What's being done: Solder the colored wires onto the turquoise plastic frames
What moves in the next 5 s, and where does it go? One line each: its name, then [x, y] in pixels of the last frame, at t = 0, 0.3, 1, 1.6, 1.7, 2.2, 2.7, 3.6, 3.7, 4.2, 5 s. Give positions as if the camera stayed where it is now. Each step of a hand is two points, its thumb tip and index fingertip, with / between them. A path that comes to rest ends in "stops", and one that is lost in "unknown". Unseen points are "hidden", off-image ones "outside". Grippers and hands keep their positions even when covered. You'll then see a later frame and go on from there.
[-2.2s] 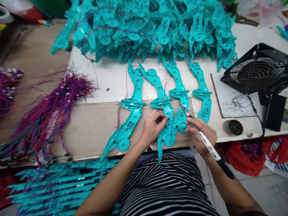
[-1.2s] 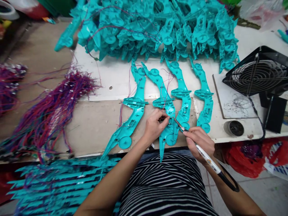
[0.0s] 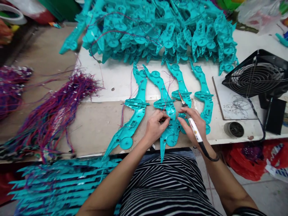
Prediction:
white and black soldering iron: [194, 127] [189, 125] [208, 156] [207, 161] [206, 162] [213, 161] [194, 138] [196, 123] [194, 123] [184, 122] [196, 127]
turquoise plastic frame: [165, 104] [165, 104] [165, 104] [165, 104] [165, 104] [165, 104] [165, 104] [163, 103] [151, 104] [128, 108] [128, 108]
red and purple wire: [166, 100] [166, 100] [164, 104] [164, 104] [164, 104] [164, 104] [165, 104] [166, 94] [156, 94] [133, 104] [133, 104]
left hand: [168, 118]/[169, 120] [168, 119]/[168, 116] [166, 125]/[168, 127] [166, 126]/[167, 128] [166, 126]/[167, 128] [166, 126]/[167, 128] [165, 126]/[167, 128] [166, 122]/[161, 106] [154, 125]/[151, 108] [103, 86]/[97, 77] unknown
right hand: [180, 118]/[179, 109] [176, 114]/[174, 107] [188, 138]/[183, 132] [186, 142]/[181, 141] [186, 143]/[180, 141] [192, 141]/[186, 137] [182, 126]/[182, 117] [189, 116]/[188, 105] [189, 117]/[187, 106] [175, 116]/[176, 104] [184, 114]/[187, 102]

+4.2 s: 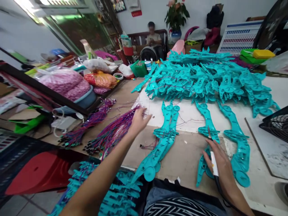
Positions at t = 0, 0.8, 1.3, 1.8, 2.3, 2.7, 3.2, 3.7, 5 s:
white and black soldering iron: [214, 161] [230, 170] outside [232, 122] [224, 155] [228, 161] [265, 208] [259, 209] outside
red and purple wire: hidden [154, 75] [246, 119] [208, 131] [203, 137] [212, 135] [214, 132] [214, 132] [211, 137]
left hand: [152, 116]/[150, 110] [161, 53]/[162, 58] [247, 110]/[230, 110] [206, 151]/[203, 153] [202, 152]/[203, 154] [207, 149]/[205, 151] [206, 151]/[205, 153] [206, 151]/[205, 153] [179, 181]/[186, 185]
right hand: [204, 151]/[205, 140] [214, 152]/[217, 141] [252, 146]/[261, 130] [214, 116]/[210, 110] [208, 145]/[206, 137] [212, 149]/[209, 142] [232, 177]/[225, 171] [230, 178]/[224, 173] [243, 185]/[239, 179]

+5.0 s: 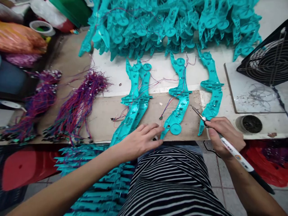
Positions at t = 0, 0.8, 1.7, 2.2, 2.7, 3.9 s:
white and black soldering iron: [232, 150] [223, 150] [213, 150] [214, 150] [215, 150] [216, 108]
left hand: [153, 140]/[160, 141] [175, 114]/[174, 115] [174, 114]/[173, 116] [174, 114]/[173, 116] [174, 114]/[173, 116] [177, 114]/[179, 100]
right hand: [208, 128]/[204, 124] [199, 131]/[194, 128] [193, 132]/[187, 130] [193, 132]/[187, 131] [195, 132]/[189, 130] [205, 102]/[209, 90]

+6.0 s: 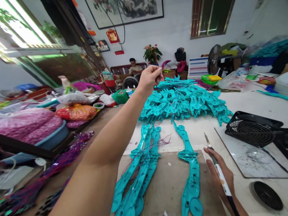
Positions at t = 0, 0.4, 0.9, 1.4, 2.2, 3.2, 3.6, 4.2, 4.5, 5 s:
white and black soldering iron: [220, 174] [242, 156] [237, 153] [240, 198] outside outside outside outside stops
red and purple wire: [158, 90] [210, 125] [202, 153] [192, 145] stops
left hand: [166, 72]/[163, 76] [209, 119]/[198, 121] [192, 164]/[184, 165] [191, 168]/[188, 171] [194, 173]/[192, 176] stops
right hand: [208, 159]/[206, 149] [216, 143]/[225, 130] [210, 148]/[209, 139] [213, 173]/[208, 167] [217, 200]/[210, 191] [231, 203]/[223, 193] [229, 203]/[221, 194] [218, 199]/[211, 192] [218, 199]/[212, 191] [220, 200]/[213, 191]

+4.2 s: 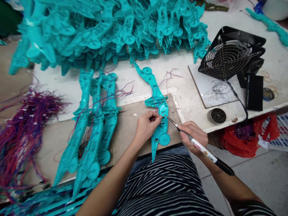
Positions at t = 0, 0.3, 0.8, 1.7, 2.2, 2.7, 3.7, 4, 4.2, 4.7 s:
white and black soldering iron: [202, 148] [203, 147] [202, 147] [257, 126] [264, 123] [230, 139] [202, 156] [201, 157] [205, 156] [208, 155]
left hand: [161, 117]/[160, 119] [162, 117]/[160, 119] [161, 117]/[160, 120] [166, 116]/[162, 119] [156, 111]/[155, 110] [155, 116]/[155, 120] [160, 123]/[158, 126] [159, 123]/[158, 126] [159, 123]/[158, 126] [155, 123]/[155, 125]
right hand: [180, 132]/[175, 129] [181, 131]/[176, 128] [182, 132]/[177, 128] [243, 109]/[238, 107] [248, 108]/[242, 106] [202, 125]/[197, 122] [181, 139]/[174, 136] [180, 140]/[174, 138] [184, 139]/[176, 137] [186, 138]/[179, 134]

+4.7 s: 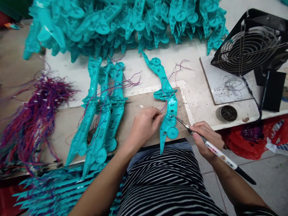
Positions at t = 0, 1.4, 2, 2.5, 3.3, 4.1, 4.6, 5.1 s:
white and black soldering iron: [217, 152] [209, 154] [213, 153] [213, 149] [214, 129] [200, 139] [134, 131] [158, 156]
turquoise plastic frame: [118, 102] [118, 102] [118, 102] [118, 102] [118, 102] [118, 102] [125, 96] [133, 96]
turquoise plastic frame: [105, 105] [105, 105] [105, 105] [105, 105] [105, 105] [105, 105] [117, 100] [124, 103]
turquoise plastic frame: [91, 102] [91, 102] [91, 102] [91, 102] [91, 102] [84, 107] [103, 102] [114, 109]
turquoise plastic frame: [166, 94] [166, 94] [166, 94] [166, 94] [167, 95] [82, 105] [98, 106] [106, 117]
red and purple wire: [107, 91] [107, 91] [107, 91] [107, 91] [107, 91] [107, 91] [118, 91] [123, 92]
red and purple wire: [168, 85] [167, 86] [167, 86] [167, 86] [169, 82] [91, 93] [96, 95] [90, 104]
left hand: [161, 115]/[161, 118] [167, 116]/[168, 119] [167, 116]/[168, 119] [167, 117]/[168, 119] [179, 114]/[167, 99] [80, 135]/[71, 113] [99, 124]/[93, 106] [128, 146]/[88, 126]
right hand: [193, 133]/[187, 129] [188, 136]/[183, 131] [192, 135]/[186, 130] [193, 131]/[188, 126] [205, 113]/[200, 106] [186, 124]/[182, 114] [114, 127]/[125, 108] [133, 146]/[136, 127]

